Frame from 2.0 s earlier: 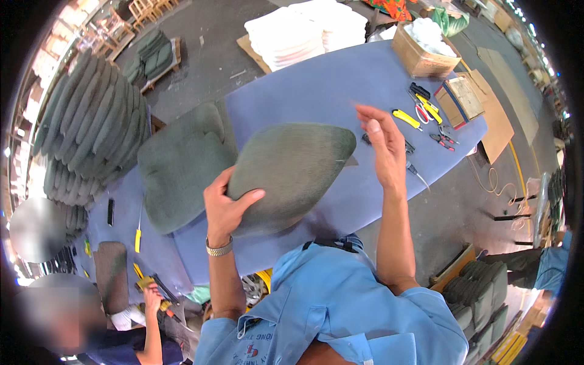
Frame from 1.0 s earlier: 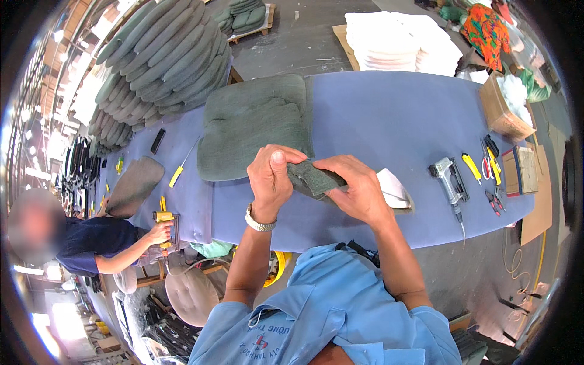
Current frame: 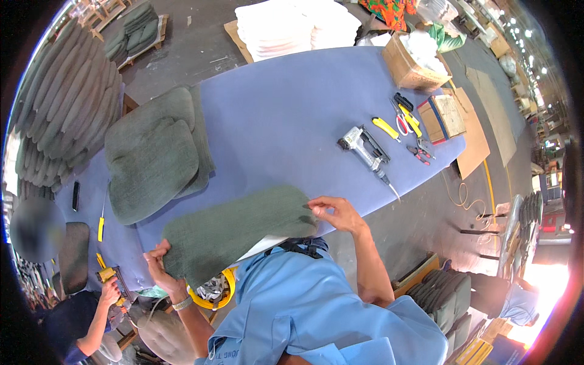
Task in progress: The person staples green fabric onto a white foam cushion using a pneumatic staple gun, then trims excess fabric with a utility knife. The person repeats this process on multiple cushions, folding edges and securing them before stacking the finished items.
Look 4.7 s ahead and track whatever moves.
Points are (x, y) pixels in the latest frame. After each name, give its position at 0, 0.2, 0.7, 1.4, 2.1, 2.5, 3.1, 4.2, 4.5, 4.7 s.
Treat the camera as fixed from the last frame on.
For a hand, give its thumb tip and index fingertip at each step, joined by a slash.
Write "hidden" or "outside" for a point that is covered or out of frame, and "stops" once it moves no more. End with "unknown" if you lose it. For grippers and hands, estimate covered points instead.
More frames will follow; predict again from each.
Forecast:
green fabric-covered foam cushion: (239, 232) (241, 232) (282, 203) stops
left hand: (147, 255)/(164, 251) (168, 253)/(170, 242) (232, 225)/(224, 218) (232, 219)/(218, 215) (237, 218)/(217, 213) (243, 212)/(219, 199) (297, 209)/(286, 185) (234, 212)/(217, 199) stops
right hand: (310, 210)/(309, 201) (299, 204)/(307, 196) (332, 181)/(348, 163) (336, 168)/(349, 170) (340, 168)/(352, 167) (340, 168)/(352, 168) (337, 168)/(348, 170) (302, 163)/(310, 147) (296, 179)/(300, 160) (309, 192)/(308, 175)

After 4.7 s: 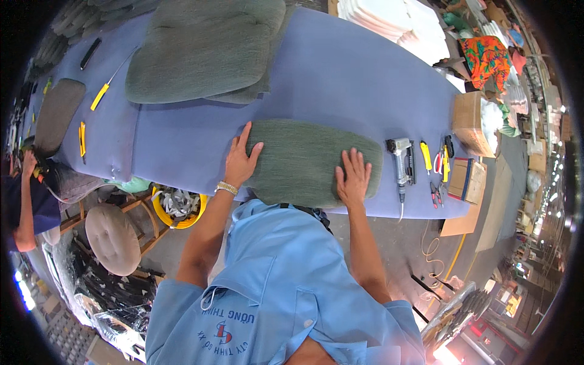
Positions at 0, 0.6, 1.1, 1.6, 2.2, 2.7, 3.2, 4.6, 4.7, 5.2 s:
green fabric-covered foam cushion: (310, 163) (307, 167) (306, 164) (312, 163) (323, 165) (325, 150) (349, 146) (328, 155) (327, 155) (328, 166)
left hand: (261, 145)/(248, 122) (317, 149)/(315, 124) (328, 189)/(337, 166) (260, 156)/(250, 135) (254, 153)/(242, 146) (221, 141)/(236, 153) (315, 157)/(303, 133) (394, 154)/(381, 140) (396, 151)/(382, 140) (387, 158)/(380, 151)
right hand: (338, 168)/(346, 152) (361, 162)/(380, 156) (338, 137)/(349, 124) (368, 169)/(382, 165) (396, 153)/(391, 146) (391, 139)/(394, 127) (402, 131)/(398, 115) (390, 142)/(387, 137) (390, 142)/(388, 138) (394, 151)/(392, 147)

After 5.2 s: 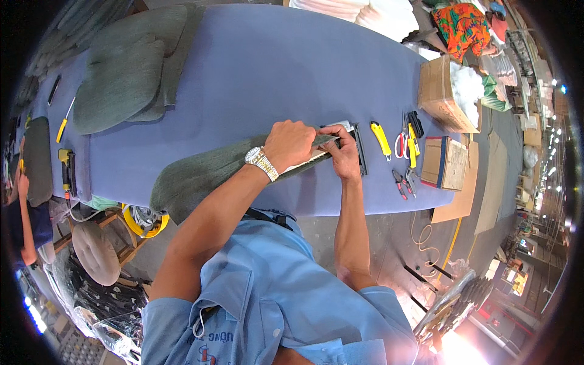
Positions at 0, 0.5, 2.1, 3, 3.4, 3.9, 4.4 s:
green fabric-covered foam cushion: (239, 167) (238, 158) (248, 194) (230, 182) (228, 179) (234, 168) (230, 168)
left hand: (312, 149)/(303, 141) (317, 140)/(300, 131) (168, 189)/(174, 171) (149, 166)/(158, 168) (143, 164)/(153, 167) (151, 166)/(160, 157) (158, 174)/(158, 157)
right hand: (322, 139)/(320, 134) (320, 134)/(318, 124) (339, 194)/(336, 185) (244, 199)/(245, 200) (246, 193)/(249, 193) (254, 184)/(258, 181) (263, 190)/(265, 184)

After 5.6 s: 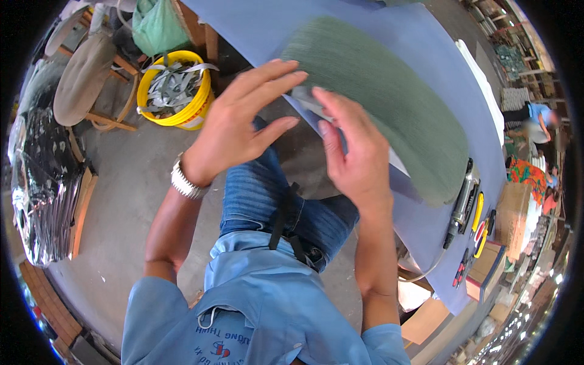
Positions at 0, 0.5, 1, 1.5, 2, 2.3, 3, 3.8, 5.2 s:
green fabric-covered foam cushion: (388, 105) (386, 104) (405, 97) (410, 98) (418, 102) (424, 98) (457, 73) (459, 81) (458, 79)
yellow utility knife: (477, 212) (477, 212) (477, 212) (477, 212) (477, 212) (477, 212) (477, 212) (479, 215) (437, 95)
left hand: (289, 120)/(303, 78) (301, 105)/(310, 73) (304, 72)/(313, 38) (290, 47)/(289, 31) (292, 42)/(293, 28) (312, 50)/(340, 16) (357, 48)/(365, 15) (351, 70)/(363, 39) (347, 67)/(364, 36)
right hand: (321, 124)/(318, 93) (319, 109)/(316, 82) (328, 66)/(330, 55) (302, 42)/(305, 31) (309, 35)/(314, 26) (361, 42)/(362, 29) (382, 23)/(375, 17) (476, 212)/(485, 209) (426, 119)/(434, 83)

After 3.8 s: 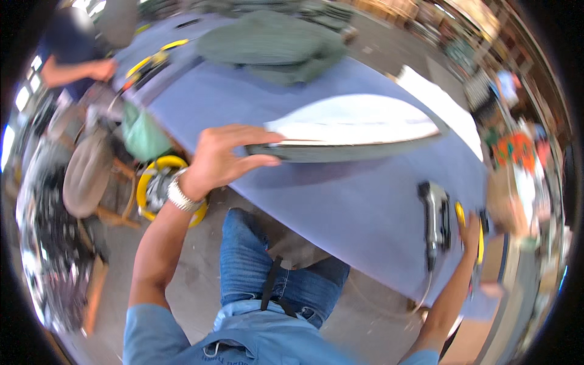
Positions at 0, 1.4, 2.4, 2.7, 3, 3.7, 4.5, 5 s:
yellow utility knife: (461, 216) (313, 162) (295, 162) (298, 164) (296, 162) (292, 163) stops
right hand: (459, 215)/(467, 207) (319, 181)/(314, 152) (301, 177)/(295, 152) (302, 178)/(297, 155) (303, 175)/(298, 155) (303, 177)/(298, 157) (302, 175)/(296, 152) (300, 174)/(298, 156)

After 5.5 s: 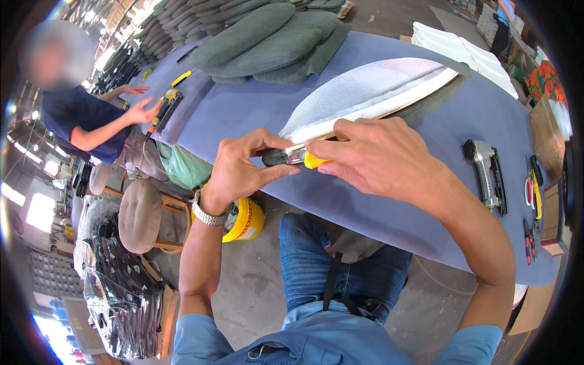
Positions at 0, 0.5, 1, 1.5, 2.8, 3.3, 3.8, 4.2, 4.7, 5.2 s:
green fabric-covered foam cushion: (370, 100) (378, 109) (366, 119) (365, 119) (343, 112) (360, 120) (371, 121) (374, 138) (369, 149) (372, 145)
yellow utility knife: (316, 160) (330, 165) (457, 138) (508, 211) stops
left hand: (292, 169)/(282, 146) (298, 175)/(287, 147) (293, 169)/(278, 141) (294, 150)/(289, 121) (289, 132)/(287, 105) (287, 149)/(283, 120) (281, 145)/(279, 119) (271, 163)/(270, 139) (280, 156)/(271, 135) (273, 148)/(270, 136)
right hand: (329, 170)/(321, 150) (341, 174)/(329, 154) (459, 150)/(454, 129) (506, 162)/(509, 149) (297, 113)/(279, 108) (286, 131)/(280, 121) (287, 128)/(297, 119) (278, 145)/(285, 134) (285, 149)/(287, 139) (286, 145)/(282, 135)

